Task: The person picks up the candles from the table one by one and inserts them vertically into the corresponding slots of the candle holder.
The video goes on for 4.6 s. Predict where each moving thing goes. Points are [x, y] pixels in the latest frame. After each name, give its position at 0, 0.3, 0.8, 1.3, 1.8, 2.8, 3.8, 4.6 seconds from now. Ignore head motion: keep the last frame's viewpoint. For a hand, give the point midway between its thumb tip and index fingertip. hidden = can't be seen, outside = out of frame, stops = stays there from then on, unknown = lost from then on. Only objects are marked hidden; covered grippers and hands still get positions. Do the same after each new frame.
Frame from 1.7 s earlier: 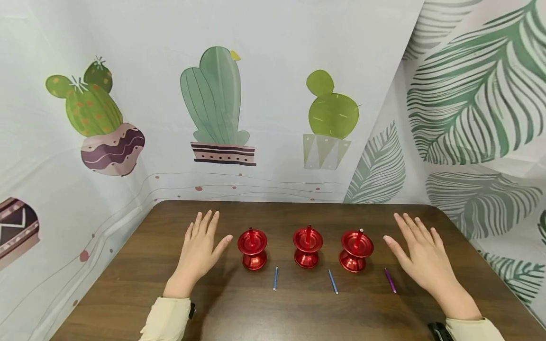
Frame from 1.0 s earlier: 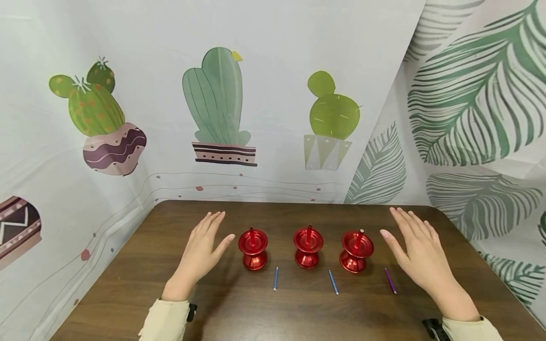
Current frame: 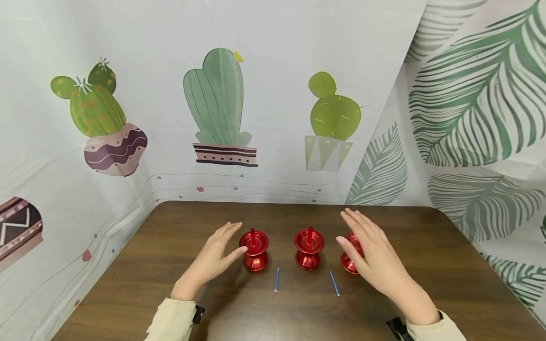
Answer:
blue candle: [277, 279] [277, 279] [277, 279] [277, 279] [277, 279] [277, 279] [273, 282] [262, 251]
right hand: [341, 229] [321, 235] [297, 243] [280, 250] [273, 256] [276, 282] [278, 281] [267, 255]

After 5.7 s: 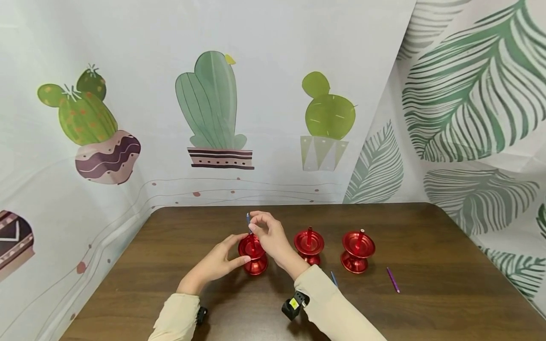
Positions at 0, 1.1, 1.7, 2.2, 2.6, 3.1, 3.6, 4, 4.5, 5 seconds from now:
left hand: [250, 248] [250, 248] [250, 248] [246, 240] [250, 230] [280, 232] [298, 236] [306, 238] [309, 240] [309, 242]
right hand: [250, 226] [248, 233] [250, 233] [256, 230] [264, 229] [291, 225] [315, 231] [325, 240] [327, 248] [325, 254]

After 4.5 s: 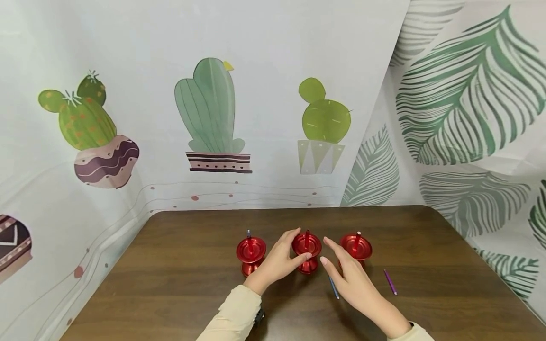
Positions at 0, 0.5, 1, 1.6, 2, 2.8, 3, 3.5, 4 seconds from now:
blue candle: [334, 287] [334, 287] [334, 287] [334, 287] [325, 284] [320, 287] [322, 272] [316, 233] [308, 223]
right hand: [324, 250] [322, 256] [323, 271] [330, 293] [326, 291] [330, 290] [327, 275] [317, 235] [310, 224]

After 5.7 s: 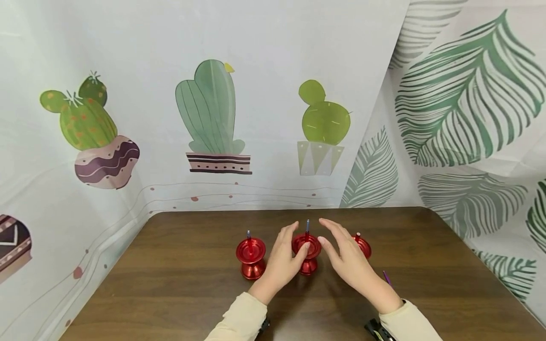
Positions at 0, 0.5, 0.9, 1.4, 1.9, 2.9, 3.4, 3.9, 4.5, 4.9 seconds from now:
purple candle: [388, 280] [388, 280] [388, 280] [388, 280] [385, 281] [380, 283] [379, 276] [381, 244] [361, 221] [360, 224]
left hand: [305, 234] [328, 236] [349, 241] [353, 245] [355, 247] stops
right hand: [322, 232] [355, 233] [377, 235] [384, 249] [386, 265] [385, 289] [388, 282] [386, 251] [363, 225] [361, 228]

